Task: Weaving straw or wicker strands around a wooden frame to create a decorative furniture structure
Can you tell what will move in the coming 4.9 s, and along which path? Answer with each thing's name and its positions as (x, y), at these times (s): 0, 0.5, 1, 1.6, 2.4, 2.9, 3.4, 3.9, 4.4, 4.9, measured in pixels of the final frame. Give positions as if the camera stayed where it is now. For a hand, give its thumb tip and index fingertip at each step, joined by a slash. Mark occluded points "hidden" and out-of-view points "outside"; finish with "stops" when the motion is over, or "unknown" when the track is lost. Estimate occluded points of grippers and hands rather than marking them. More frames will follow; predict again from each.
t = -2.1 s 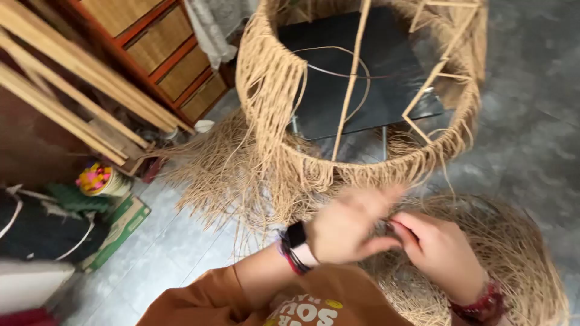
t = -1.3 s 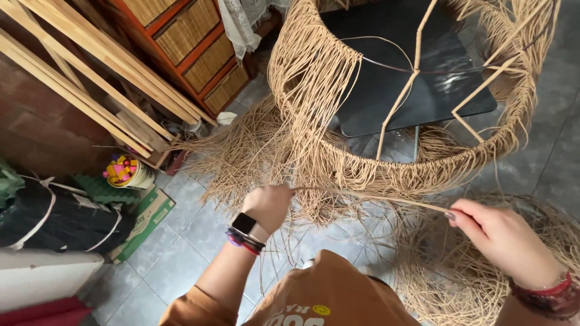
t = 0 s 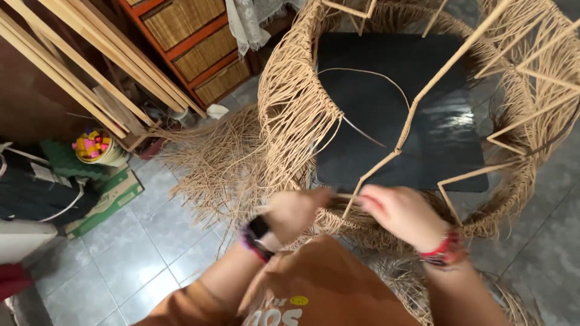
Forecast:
tan paper cord strand: (345, 197) (342, 186) (333, 180) (380, 202) (364, 154) (368, 159) (356, 148) (353, 155) stops
left hand: (314, 212)/(314, 190) (326, 193)/(331, 173) (282, 169)/(287, 168) (329, 187)/(343, 190) (352, 189)/(350, 186) (367, 150)/(367, 139) (344, 166)/(340, 187) (346, 227)/(353, 232) (338, 233)/(339, 237) (352, 179)/(361, 185)
right hand: (363, 202)/(362, 205) (367, 192)/(364, 194) (390, 196)/(377, 192) (403, 148)/(394, 151) (359, 176)/(353, 170) (369, 169)/(365, 166) (360, 167)/(359, 165) (356, 166)/(351, 163) (351, 166)/(346, 161) (356, 170)/(348, 161)

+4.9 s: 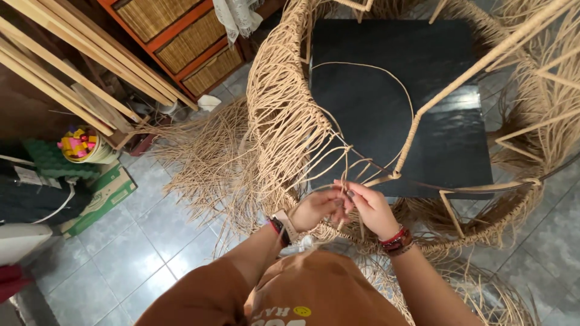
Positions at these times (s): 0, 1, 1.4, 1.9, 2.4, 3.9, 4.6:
tan paper cord strand: (346, 172) (343, 169) (341, 168) (341, 168) (335, 167) (336, 160) (316, 160)
left hand: (344, 201)/(354, 208) (303, 251)/(297, 253) (316, 234)/(315, 244) (307, 234)/(298, 240) (322, 204)/(329, 195) (325, 165)/(336, 152) (309, 174)/(314, 164)
right hand: (348, 194)/(339, 183) (343, 189)/(335, 178) (342, 187)/(334, 175) (341, 185)/(332, 176) (332, 183)/(326, 175) (324, 210)/(320, 210) (341, 145)/(344, 142)

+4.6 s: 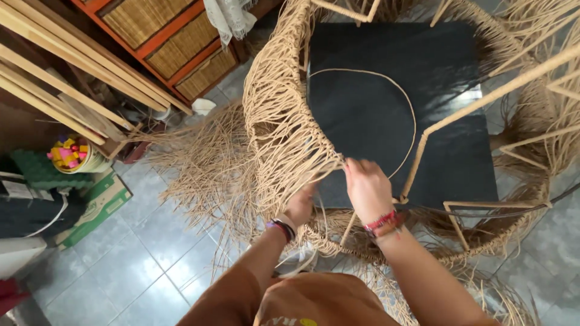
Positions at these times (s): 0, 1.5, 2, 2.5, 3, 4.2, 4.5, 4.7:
left hand: (311, 192)/(316, 181) outside outside outside outside outside outside outside
right hand: (345, 168)/(348, 164) outside outside outside outside outside outside outside

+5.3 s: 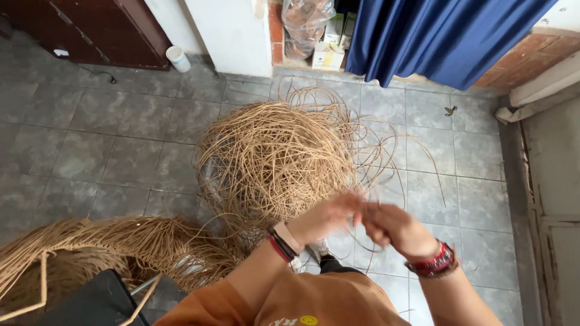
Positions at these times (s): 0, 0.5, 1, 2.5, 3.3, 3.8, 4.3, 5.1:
tan paper cord strand: (364, 208) (364, 208) (382, 207) (321, 205) outside outside outside outside
left hand: (353, 214)/(369, 215) (354, 228)/(362, 206) (357, 249)/(362, 244) (241, 211)/(267, 198) outside outside outside outside
right hand: (370, 211)/(360, 229) (369, 208)/(359, 223) (381, 188)/(367, 199) (364, 198)/(368, 210) (295, 323)/(296, 312) outside outside outside

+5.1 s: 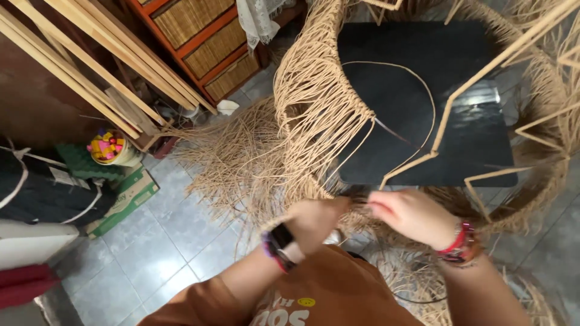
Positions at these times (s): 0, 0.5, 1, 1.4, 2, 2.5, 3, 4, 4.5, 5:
tan paper cord strand: (359, 203) (375, 186) (367, 179) (413, 182) (396, 150) (409, 156) (403, 155) (391, 160) (387, 156) (377, 158)
left hand: (330, 219)/(327, 198) (351, 195)/(350, 190) (319, 179)/(321, 176) (359, 189)/(371, 186) (383, 165)/(380, 170) (402, 154)/(405, 152) (397, 172)/(398, 166) (395, 202)/(398, 206) (382, 177)/(394, 173) (350, 209)/(354, 208)
right hand: (372, 209)/(368, 209) (404, 186)/(386, 178) (429, 187)/(415, 186) (464, 151)/(451, 165) (413, 162)/(419, 137) (408, 173)/(408, 170) (407, 168)/(400, 173) (393, 160)/(389, 157) (391, 161)/(385, 155) (387, 157)/(381, 150)

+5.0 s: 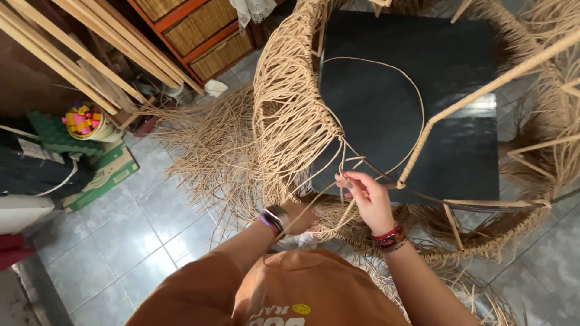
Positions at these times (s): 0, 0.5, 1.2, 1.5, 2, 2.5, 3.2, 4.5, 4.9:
tan paper cord strand: (343, 177) (339, 174) (340, 172) (340, 172) (341, 176) (340, 178) (362, 166) (344, 177) (319, 157)
left hand: (310, 226)/(316, 225) (335, 209)/(333, 218) (312, 245)/(305, 256) (309, 227)/(312, 228) (337, 205)/(341, 184) (325, 198)/(311, 192) (371, 141)/(367, 142) (329, 189)/(330, 202) (309, 172)/(316, 164)
right hand: (347, 183)/(343, 174) (343, 180)/(338, 171) (345, 185)/(339, 176) (343, 185)/(338, 176) (346, 186)/(342, 181) (344, 191)/(341, 187) (364, 180)/(353, 181) (335, 221)/(338, 227) (341, 147)/(346, 146)

